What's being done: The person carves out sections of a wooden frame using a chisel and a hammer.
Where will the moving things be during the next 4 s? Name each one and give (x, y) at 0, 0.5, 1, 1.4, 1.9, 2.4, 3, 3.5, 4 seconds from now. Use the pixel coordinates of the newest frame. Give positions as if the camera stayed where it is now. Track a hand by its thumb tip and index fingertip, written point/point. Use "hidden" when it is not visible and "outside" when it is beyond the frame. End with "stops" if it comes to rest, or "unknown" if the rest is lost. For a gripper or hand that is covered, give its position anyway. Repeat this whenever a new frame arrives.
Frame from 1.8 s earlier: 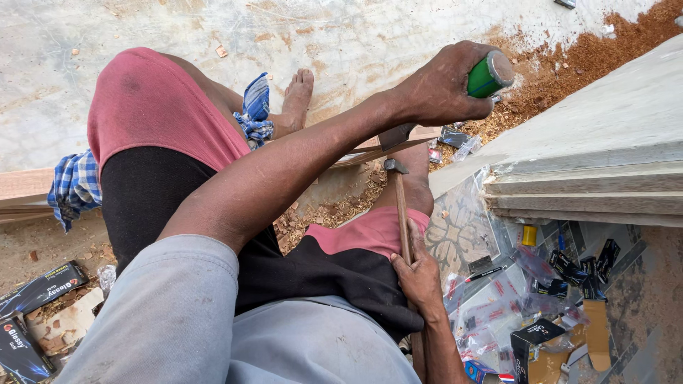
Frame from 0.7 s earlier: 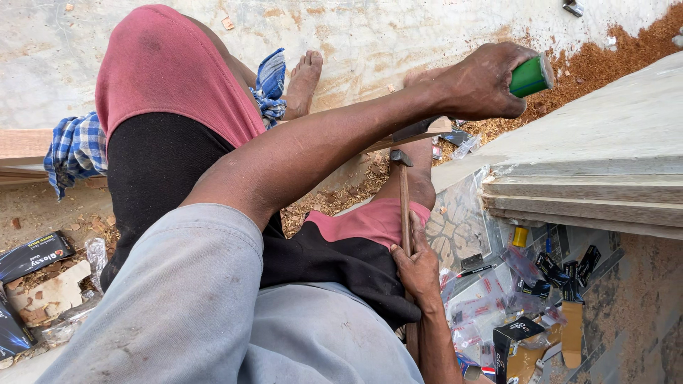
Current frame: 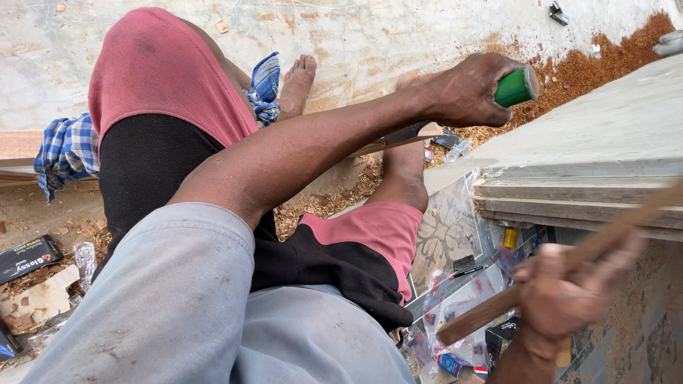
green-handled chisel: (480, 98) (475, 101) (468, 106) (459, 109) (343, 118) (328, 123) (326, 133) hidden hidden
wooden-handled hammer: (603, 240) (635, 220) (647, 216) (518, 226) (403, 252) (398, 250) (501, 186) (410, 128) (386, 145)
left hand: (502, 115)/(508, 96) (500, 114)/(509, 94) (497, 120)/(501, 101) (490, 124)/(494, 103) (351, 134)/(355, 114) (331, 134)/(331, 108) (332, 141)/(334, 123) (336, 132)/(331, 109) (333, 136)/(330, 108)
right hand: (551, 254)/(628, 236) (584, 239)/(680, 209) (578, 234)/(680, 205) (497, 247)/(548, 198) (384, 272)/(416, 241) (381, 268)/(411, 238) (471, 228)/(531, 201) (442, 193)/(393, 149) (407, 195)/(376, 132)

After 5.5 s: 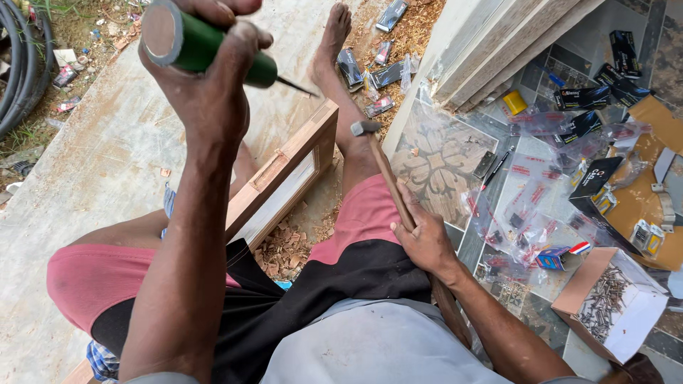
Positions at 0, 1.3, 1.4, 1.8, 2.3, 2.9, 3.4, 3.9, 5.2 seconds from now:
green-handled chisel: (229, 62) (234, 138) (234, 137) (242, 142) (249, 139) (257, 124) (263, 109) (266, 119) (204, 170)
wooden-handled hammer: (401, 205) (388, 212) (389, 210) (387, 210) (391, 209) (376, 115) (370, 106) (365, 122) (378, 210)
left hand: (244, 39)/(227, 27) (238, 131)/(220, 122) (238, 130)/(219, 121) (253, 135)/(234, 128) (263, 133)/(245, 128) (280, 115)/(256, 112) (293, 103)/(277, 89) (285, 119)/(284, 114) (218, 156)/(205, 151)
right hand: (394, 226)/(403, 180) (381, 228)/(381, 190) (380, 226)/(380, 186) (380, 225)/(380, 186) (382, 224)/(384, 184) (382, 109)/(316, 87) (401, 136)/(348, 79) (392, 154)/(353, 95) (380, 236)/(378, 192)

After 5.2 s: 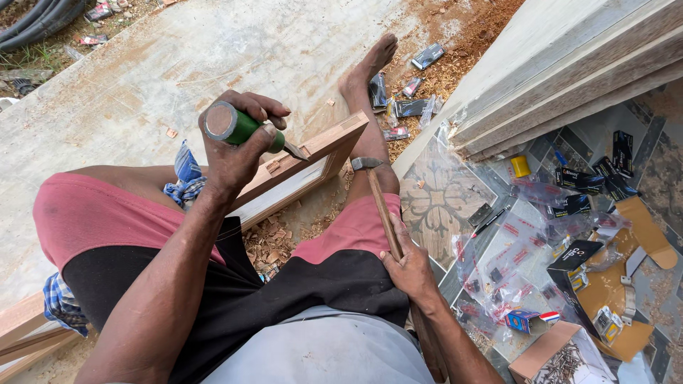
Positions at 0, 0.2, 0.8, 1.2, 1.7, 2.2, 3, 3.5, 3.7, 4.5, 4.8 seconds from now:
green-handled chisel: (254, 134) (241, 156) (230, 174) (236, 169) (238, 166) (242, 170) (246, 173) (249, 169) (249, 173) (228, 174) (247, 159)
wooden-handled hammer: (388, 229) (388, 232) (387, 231) (350, 149) (207, 149) (234, 158) (330, 152) (326, 141) (314, 152) (363, 150) (317, 153)
left hand: (272, 126)/(263, 117) (255, 153)/(247, 143) (241, 174)/(225, 164) (249, 164)/(239, 157) (250, 164)/(240, 151) (254, 166)/(242, 151) (253, 169)/(238, 160) (253, 169)/(239, 147) (258, 167)/(236, 146) (261, 159)/(243, 152) (273, 146)/(254, 128)
right hand: (382, 255)/(395, 212) (382, 254)/(394, 212) (382, 252)/(394, 209) (372, 177)/(346, 130) (296, 148)/(205, 159) (287, 149)/(195, 159) (273, 148)/(192, 162) (271, 142)/(184, 151) (287, 150)/(208, 158) (296, 145)/(216, 152) (331, 141)/(252, 142)

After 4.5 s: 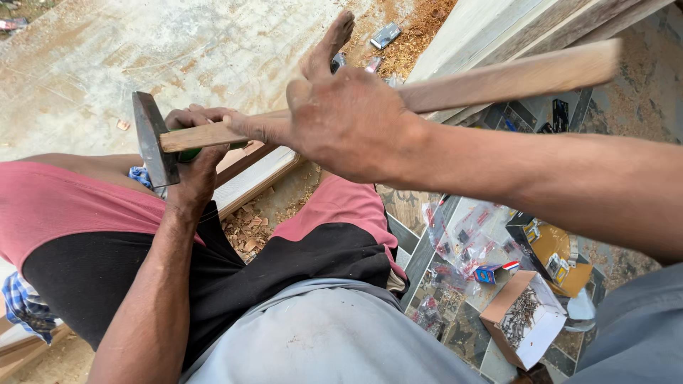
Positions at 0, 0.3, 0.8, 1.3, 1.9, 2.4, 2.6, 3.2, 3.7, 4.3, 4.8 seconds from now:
green-handled chisel: (192, 156) (211, 139) (287, 73) (248, 104) (265, 107) (280, 98) (291, 85) (207, 134) (186, 158) (191, 163) (202, 165)
wooden-handled hammer: (341, 112) (298, 115) (395, 185) (361, 214) (366, 212) (371, 205) (489, 106) (402, 148) (380, 138) (276, 100) (291, 116)
left hand: (228, 138)/(207, 131) (239, 124)/(216, 106) (317, 63)/(312, 51) (273, 99)/(272, 91) (281, 96)/(275, 85) (304, 90)/(300, 79) (310, 82)/(308, 79) (228, 123)/(219, 119) (195, 156)/(169, 143) (203, 162)/(182, 150) (214, 154)/(200, 140)
right hand: (274, 111)/(191, 117) (309, 105)/(233, 103) (386, 196)/(404, 154) (355, 234)/(363, 197) (359, 232)/(370, 195) (363, 220)/(378, 179) (443, 139)/(500, 93) (403, 173)/(406, 118) (381, 165)/(384, 112) (315, 130)/(265, 72) (265, 128)/(177, 134)

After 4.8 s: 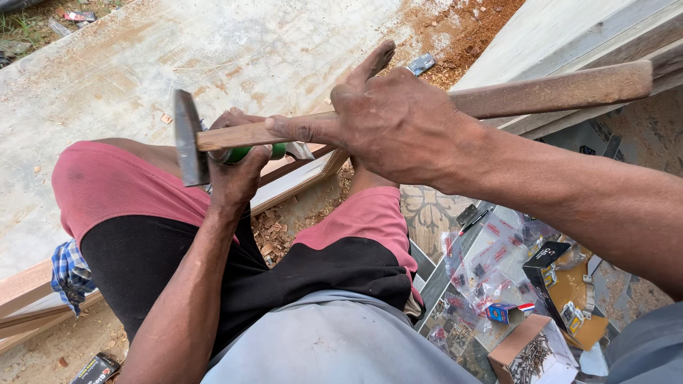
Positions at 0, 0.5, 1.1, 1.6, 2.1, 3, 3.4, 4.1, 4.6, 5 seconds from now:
green-handled chisel: (256, 151) (250, 149) (251, 158) (249, 156) (258, 156) (266, 154) (254, 158) (295, 101) (265, 129) (264, 135)
wooden-handled hammer: (363, 117) (216, 121) (361, 120) (283, 127) (368, 120) (403, 119) (353, 132) (436, 161) (383, 234) (385, 234)
left hand: (269, 143)/(259, 129) (264, 145)/(245, 123) (269, 144)/(252, 130) (271, 144)/(253, 130) (274, 146)/(254, 120) (287, 143)/(270, 126) (289, 140)/(271, 131) (291, 90)/(274, 77) (269, 115)/(254, 102) (268, 127)/(251, 116)
right hand: (335, 125)/(260, 118) (321, 123)/(244, 129) (326, 121)/(254, 116) (329, 123)/(255, 121) (336, 122)/(260, 110) (360, 128)/(295, 109) (365, 129)/(299, 113) (440, 183)/(446, 135) (379, 254)/(389, 218) (380, 255)/(391, 218)

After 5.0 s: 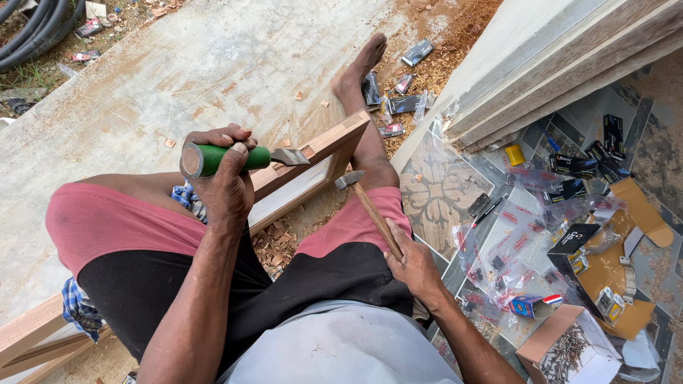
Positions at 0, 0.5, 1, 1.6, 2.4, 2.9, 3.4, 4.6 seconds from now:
green-handled chisel: (241, 159) (252, 167) (235, 179) (235, 186) (243, 127) (236, 120) (236, 123) (215, 186)
wooden-handled hammer: (386, 235) (400, 192) (329, 154) (361, 150) (400, 185) (387, 237) (387, 236) (162, 141)
left hand: (244, 150)/(224, 143) (260, 149)/(243, 150) (262, 159)/(240, 150) (269, 156)/(249, 148) (261, 112)/(245, 105) (242, 79)/(228, 79) (242, 92)/(230, 82) (214, 174)/(197, 170)
right hand: (385, 256)/(390, 218) (398, 211)/(401, 168) (333, 150)/(257, 164) (324, 155)/(248, 165) (409, 201)/(395, 154) (383, 259)/(394, 222) (383, 257)/(393, 222) (255, 169)/(176, 143)

